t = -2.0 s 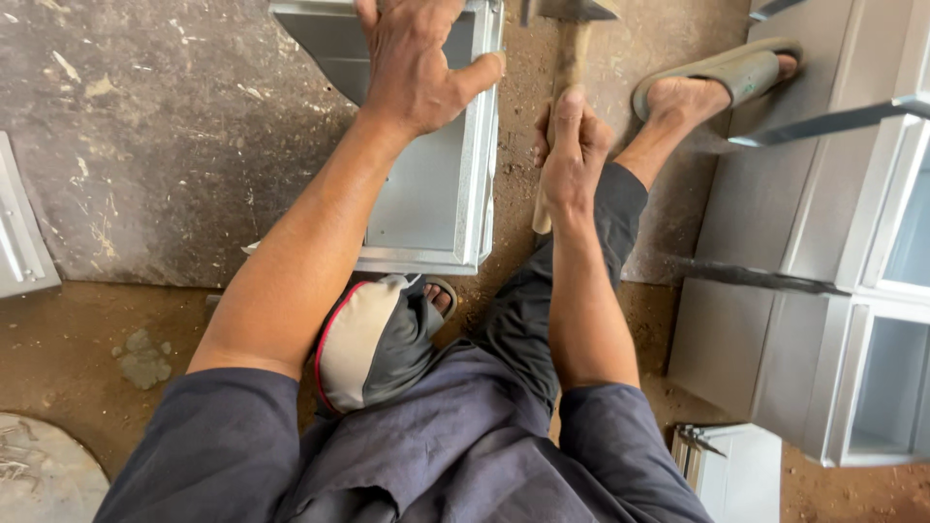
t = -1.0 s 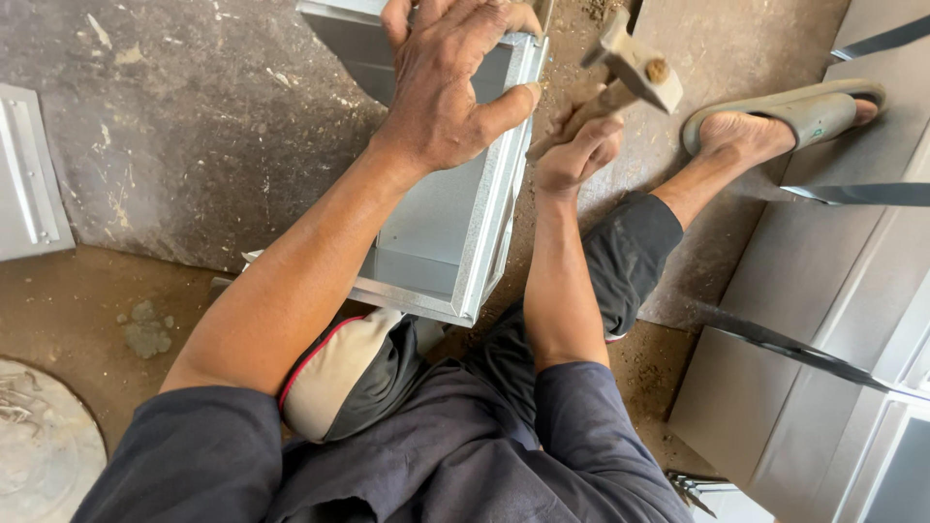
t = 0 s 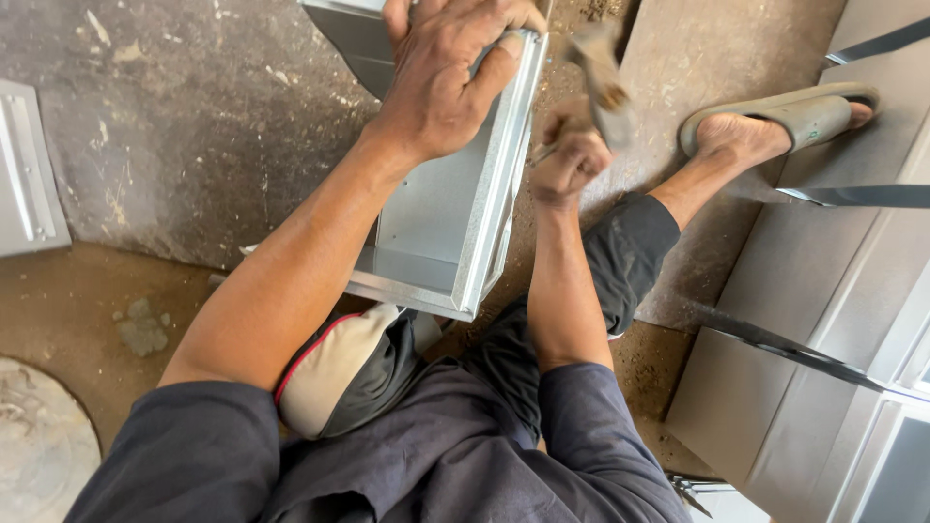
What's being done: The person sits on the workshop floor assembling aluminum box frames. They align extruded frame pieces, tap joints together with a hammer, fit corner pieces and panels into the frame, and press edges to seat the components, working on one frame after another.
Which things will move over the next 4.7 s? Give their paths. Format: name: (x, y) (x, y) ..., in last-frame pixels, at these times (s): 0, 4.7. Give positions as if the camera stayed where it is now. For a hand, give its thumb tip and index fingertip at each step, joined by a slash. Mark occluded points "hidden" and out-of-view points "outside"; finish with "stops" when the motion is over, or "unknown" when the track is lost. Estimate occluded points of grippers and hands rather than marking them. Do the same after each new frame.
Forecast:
open sheet-metal box frame: (433, 182) (451, 185)
left hand: (511, 43)/(530, 33) (509, 127)/(513, 94)

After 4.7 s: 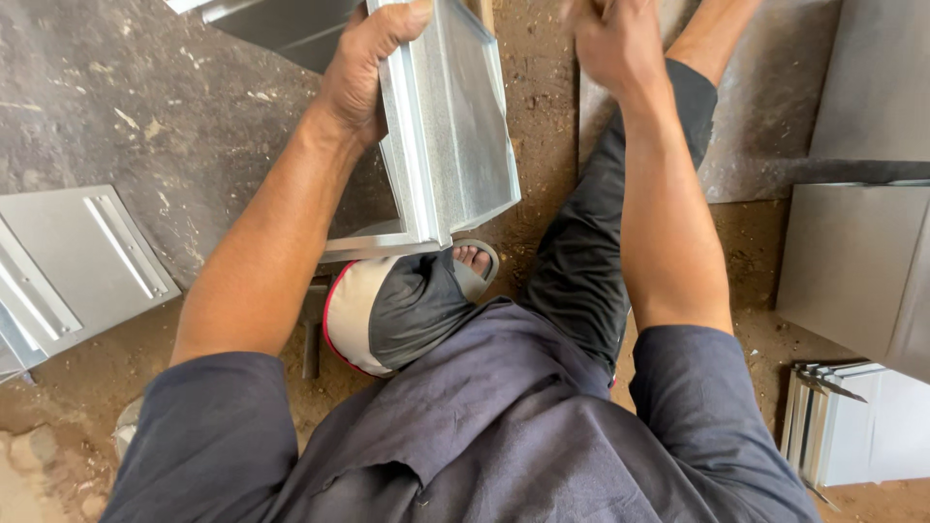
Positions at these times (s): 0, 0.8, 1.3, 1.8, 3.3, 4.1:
open sheet-metal box frame: (429, 123) (437, 144) (436, 141) (424, 124) (424, 124) (422, 147)
wooden-handled hammer: hidden hidden hidden (561, 172) (584, 118) (507, 64)
wide dark iron chisel: (312, 323) (312, 323) (312, 323) (312, 323) (116, 299) hidden
left hand: (413, 27)/outside (404, 39)/(425, 12) (411, 37)/(434, 41) unknown

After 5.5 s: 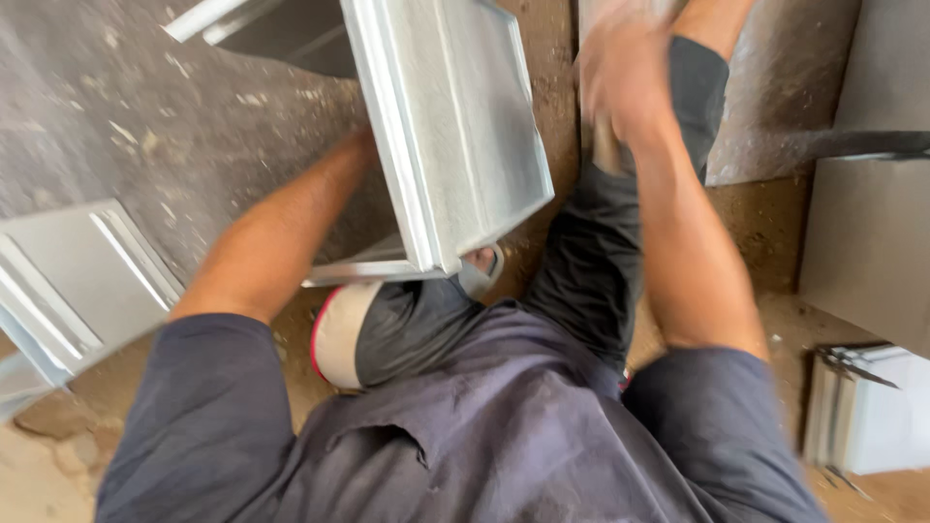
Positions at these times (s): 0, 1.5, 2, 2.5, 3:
open sheet-metal box frame: (436, 138) (445, 148) (328, 142) (288, 177) (255, 206)
wooden-handled hammer: (603, 94) (591, 170) stops
left hand: (453, 78)/(456, 56) (286, 141)/(284, 151) (305, 142)/(298, 124) unknown
right hand: outside/(605, 63) (521, 248)/(532, 252) (537, 243)/(537, 242) (497, 240)/(500, 218) (367, 221)/(350, 218)

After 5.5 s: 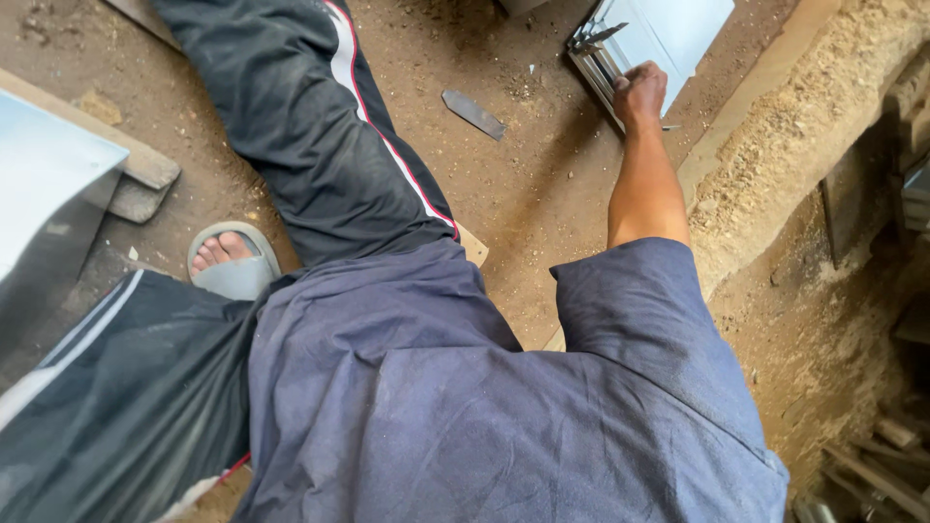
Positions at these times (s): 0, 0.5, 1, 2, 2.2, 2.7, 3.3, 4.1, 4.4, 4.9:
open sheet-metal box frame: (44, 196) (44, 196) (44, 196) (44, 196) (44, 196) (44, 196) outside outside outside outside
ribbed sheet-metal panel: (666, 41) (811, 45) (659, 34) outside outside outside outside outside outside outside
right hand: (613, 51)/(624, 51) outside unknown

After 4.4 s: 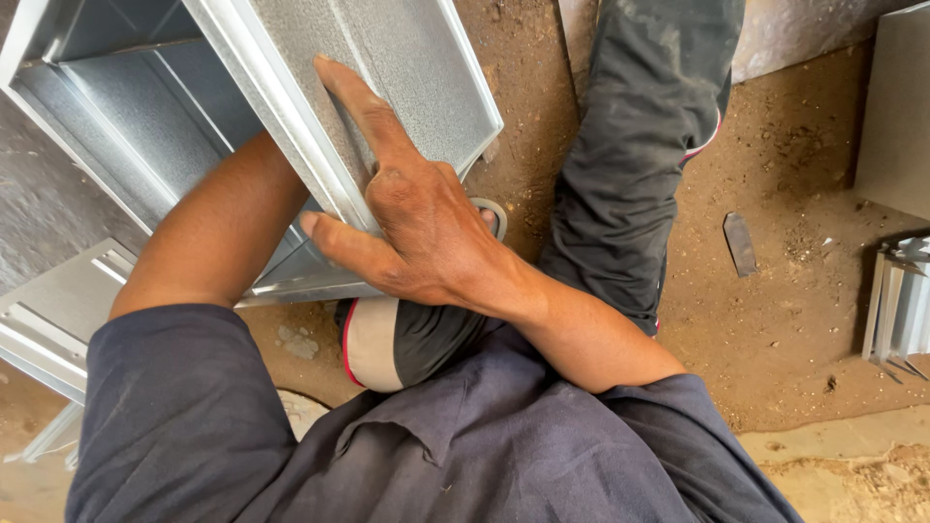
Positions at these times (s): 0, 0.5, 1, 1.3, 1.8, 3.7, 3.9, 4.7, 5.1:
open sheet-metal box frame: (203, 131) (221, 135) (228, 131) (230, 132) (250, 152) (255, 216) (272, 234) (203, 141) (210, 145)
wooden-handled hammer: (580, 87) (580, 87) (580, 87) (580, 87) (580, 87) (580, 87) (580, 87) (580, 87) (593, 57)
wide dark iron chisel: hidden hidden hidden hidden hidden (142, 263) (280, 159) hidden hidden
ribbed sheet-metal panel: (371, 90) (401, 81) (387, 93) (387, 96) (383, 96) (402, 62) (395, 70) (364, 106) (364, 112)
left hand: (392, 39)/(408, 33) (432, 16)/(445, 13) (432, 56)/(445, 54) (420, 68)/(435, 68) (380, 42)/(384, 42) (157, 215)/(95, 164) (327, 133)/(288, 62) (388, 68)/(406, 62) (394, 53)/(411, 56)
right hand: (324, 231)/(335, 154) (340, 207)/(355, 72) (346, 212)/(372, 170) (345, 218)/(378, 184) (329, 218)/(379, 182) (337, 176)/(325, 34) (331, 193)/(344, 54) (318, 244)/(371, 190) (574, 78)/(594, 67)

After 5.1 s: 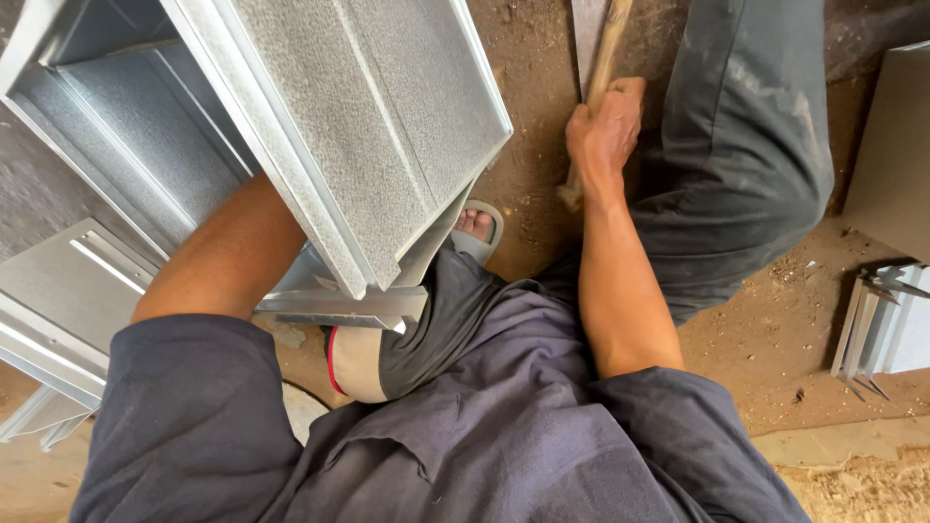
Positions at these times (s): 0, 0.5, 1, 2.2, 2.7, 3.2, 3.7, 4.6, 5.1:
open sheet-metal box frame: (203, 145) (195, 147) (194, 149) (183, 133) (194, 145) (282, 150) (274, 106) (269, 99) hidden
wooden-handled hammer: (602, 70) (513, 49) (519, 35) (637, 72) (551, 90) (615, 69) (606, 66) (504, 274) hidden
wide dark iron chisel: hidden hidden hidden hidden hidden (294, 110) (240, 389) (336, 335) (336, 335)
ribbed sheet-metal panel: (363, 109) (360, 113) (363, 121) (338, 112) (363, 124) (408, 56) outside outside hidden
left hand: (402, 60)/(417, 60) (409, 47)/(423, 55) (413, 28)/(425, 46) (403, 48)/(412, 75) (406, 35)/(415, 69) (397, 51)/(359, 56) (241, 337)/(268, 325) unknown
right hand: (581, 90)/(601, 81) (490, 67)/(517, 111) (493, 41)/(516, 89) (630, 88)/(603, 130) (564, 114)/(558, 156) (572, 99)/(583, 121) (563, 111)/(575, 106) outside unknown

